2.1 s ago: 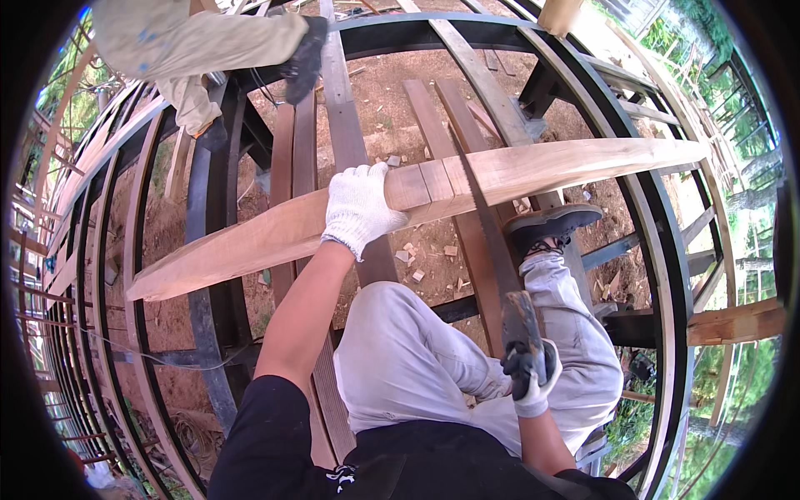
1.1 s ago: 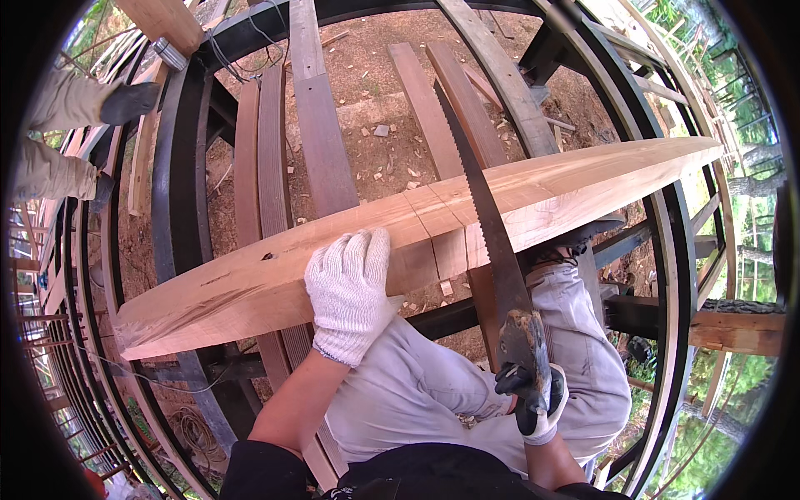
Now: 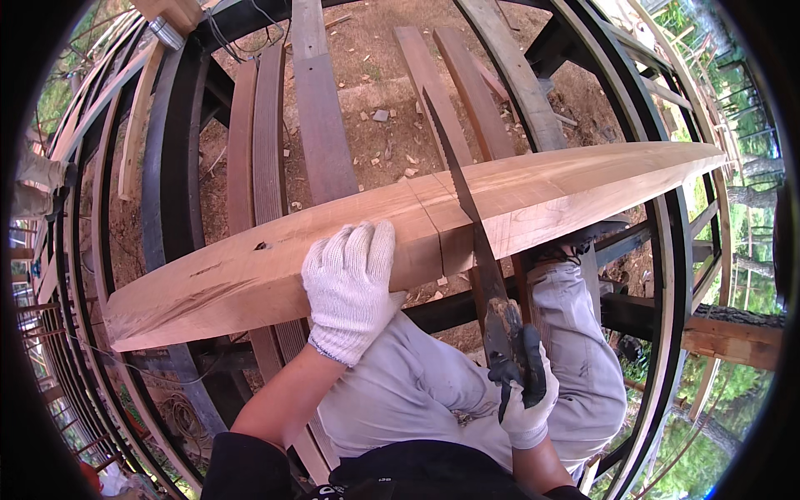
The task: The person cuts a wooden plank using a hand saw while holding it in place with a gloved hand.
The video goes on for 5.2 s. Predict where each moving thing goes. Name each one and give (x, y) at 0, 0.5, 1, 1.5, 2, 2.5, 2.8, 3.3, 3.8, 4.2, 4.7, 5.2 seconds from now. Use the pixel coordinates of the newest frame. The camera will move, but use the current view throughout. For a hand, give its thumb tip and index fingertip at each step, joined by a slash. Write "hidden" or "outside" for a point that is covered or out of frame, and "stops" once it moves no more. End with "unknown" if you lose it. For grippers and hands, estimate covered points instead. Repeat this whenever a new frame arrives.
hand saw with dark blade: (486, 262) (498, 292) (497, 285) (492, 307) (498, 332) (498, 334) (483, 230) (484, 244) (485, 238) (498, 311) stops
left hand: (392, 289)/(385, 228) (395, 285)/(392, 228) (400, 266)/(396, 224) (384, 272)/(375, 220) (390, 285)/(383, 230) (388, 282)/(381, 228) (394, 284)/(391, 227) stops
right hand: (509, 384)/(529, 341) (516, 408)/(528, 383) (512, 377)/(526, 349) (516, 419)/(527, 382) (516, 447)/(531, 411) (518, 445)/(532, 411) (503, 320)/(517, 280) (501, 361)/(517, 325) (501, 348)/(518, 309) (512, 432)/(533, 392) (509, 433)/(530, 395) (514, 429)/(533, 392)

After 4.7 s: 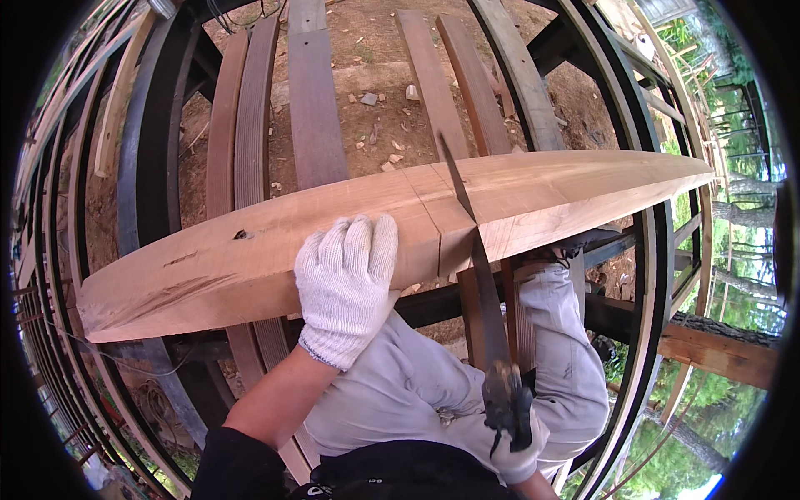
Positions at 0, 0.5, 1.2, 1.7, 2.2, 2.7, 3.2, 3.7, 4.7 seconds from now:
long light wooden plank: (419, 225) (421, 224) (422, 227) (421, 226) (423, 228) (424, 229) (416, 211) (401, 178) (410, 178)
hand saw with dark blade: (490, 306) (495, 310) (481, 255) (478, 244) (484, 275) (487, 314) (493, 241) (471, 248) (471, 185)
left hand: (383, 287)/(387, 225) (385, 284)/(390, 221) (385, 280)/(390, 223) (386, 276)/(389, 221) (389, 271)/(391, 217) (392, 273)/(393, 218) (390, 241)/(382, 175) (390, 215)/(357, 143) (399, 212)/(374, 142)
right hand: (497, 433)/(517, 396) (502, 430)/(522, 394) (488, 370)/(510, 339) (490, 354)/(510, 321) (491, 379)/(511, 347) (496, 406)/(515, 373) (489, 320)/(519, 265) (477, 333)/(493, 301) (480, 272)/(497, 239)

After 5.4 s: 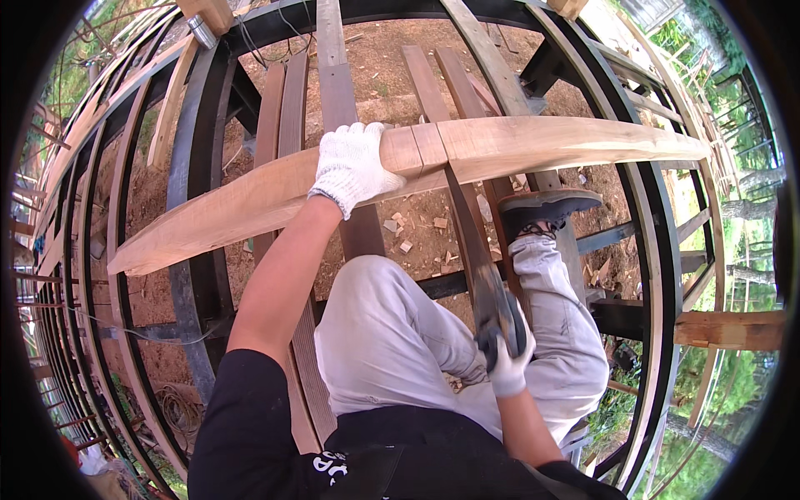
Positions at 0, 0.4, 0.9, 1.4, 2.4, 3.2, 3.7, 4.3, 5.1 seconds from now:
long light wooden plank: (402, 156) (409, 156) (413, 156) (414, 156) (422, 154) (403, 154) (402, 156) (403, 156) (425, 152)
hand saw with dark blade: (476, 250) (459, 164) (457, 156) (459, 158) (472, 169) (475, 251) (470, 236) (479, 278) (473, 163)
left hand: (398, 180)/(377, 131) (401, 179)/(383, 130) (404, 173)/(386, 125) (406, 174)/(386, 126) (418, 178)/(397, 129) (397, 175)/(376, 135) (396, 178)/(373, 130) (398, 175)/(375, 128) (419, 172)/(398, 125)
right hand: (494, 328)/(501, 297) (476, 232)/(486, 207) (474, 224)/(486, 195) (475, 225)/(485, 194) (489, 240)/(502, 211) (493, 335)/(502, 301) (489, 314)/(494, 285) (500, 360)/(508, 326) (486, 228)/(498, 205)

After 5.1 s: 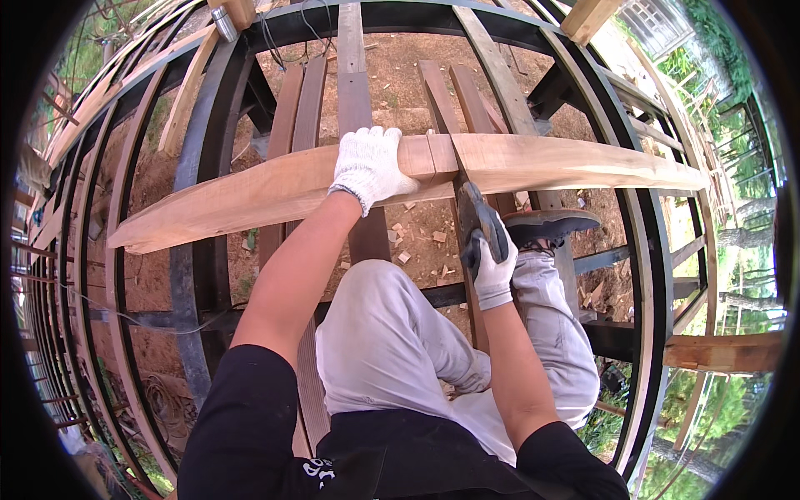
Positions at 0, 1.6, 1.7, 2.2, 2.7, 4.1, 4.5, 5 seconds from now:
long light wooden plank: (418, 162) (413, 199) (412, 200) (411, 197) (411, 198) (409, 189) (407, 187) (408, 193)
hand saw with dark blade: (462, 175) (569, 276) (544, 259) (486, 260) (467, 275) (449, 249) (447, 245) (449, 214)
left hand: (411, 181)/(393, 135) (385, 242)/(391, 190) (385, 245)/(390, 192) (384, 248)/(389, 192) (385, 244)/(388, 191) (390, 230)/(386, 170) (389, 224)/(384, 166) (387, 237)/(387, 185)
right hand: (472, 238)/(485, 217) (578, 370)/(572, 330) (572, 363)/(565, 323) (533, 355)/(526, 321) (478, 377)/(495, 346) (453, 325)/(472, 287) (451, 316)/(471, 277) (447, 329)/(463, 293)

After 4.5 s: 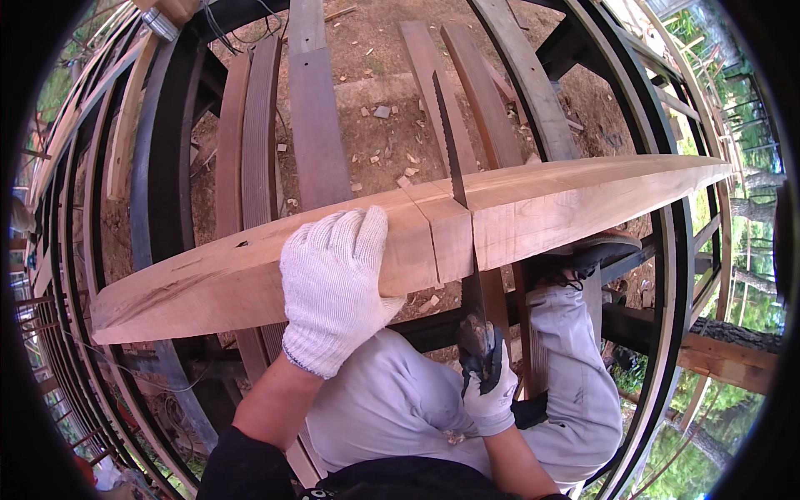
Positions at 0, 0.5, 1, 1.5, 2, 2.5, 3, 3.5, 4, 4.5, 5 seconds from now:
long light wooden plank: (414, 239) (416, 245) (395, 203) (407, 199) (424, 256) (418, 253) (411, 251) (415, 256) (420, 253) (411, 231) (415, 199)
hand saw with dark blade: (470, 285) (472, 235) (472, 265) (536, 423) (626, 333) (604, 220) (625, 196) (593, 197) (580, 153) (523, 206) (481, 308)
left hand: (391, 291)/(376, 213) (390, 308)/(383, 244) (379, 243)/(358, 167) (382, 234)/(356, 163) (393, 302)/(386, 244) (389, 319)/(394, 270) (384, 303)/(391, 280) (387, 306)/(394, 275) (396, 303)/(397, 241) (391, 261)/(377, 202) (395, 231)/(383, 164)
right hand: (473, 372)/(499, 332) (467, 381)/(488, 342) (471, 390)/(501, 317) outside/(561, 476) (585, 428)/(608, 397) (576, 344)/(594, 294) (609, 326)/(614, 299) (579, 314)/(628, 274) (586, 260)/(598, 230) (538, 310)/(556, 287) (498, 404)/(521, 357)

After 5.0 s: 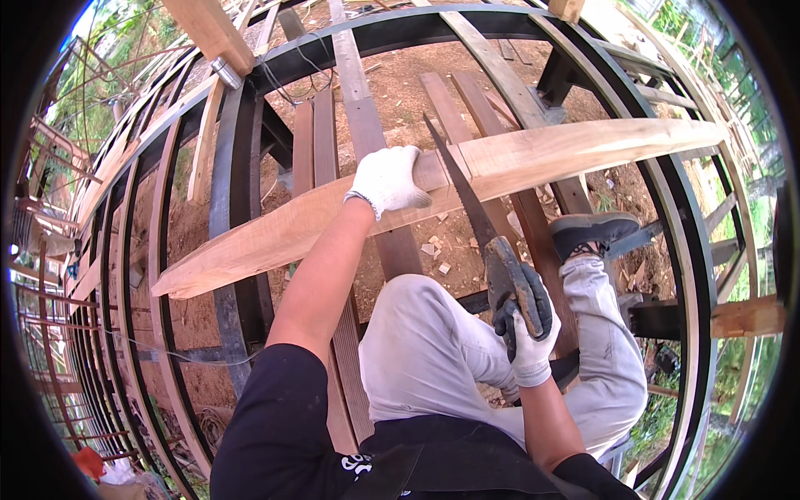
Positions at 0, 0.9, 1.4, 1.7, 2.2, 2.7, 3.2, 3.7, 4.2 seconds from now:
long light wooden plank: (435, 177) (416, 182) (418, 184) (425, 184) (431, 184) (432, 184) (432, 185) (426, 186) (434, 174)
hand saw with dark blade: (484, 231) (448, 198) (475, 280) (452, 196) (455, 190) (462, 206) (468, 228) (469, 238) (459, 204)
left hand: (424, 198)/(413, 159) (399, 211)/(367, 171) (393, 213)/(363, 171) (403, 210)/(374, 168) (406, 207)/(379, 167) (411, 209)/(382, 168) (408, 212)/(380, 169) (402, 212)/(374, 169) (407, 204)/(381, 156)
right hand: (512, 309)/(524, 274) (467, 257)/(474, 224) (496, 357)/(507, 322) (466, 249)/(478, 222) (471, 244)/(479, 219) (477, 260)/(487, 235) (485, 285)/(496, 256) (488, 302)/(498, 273) (458, 254)/(468, 237)

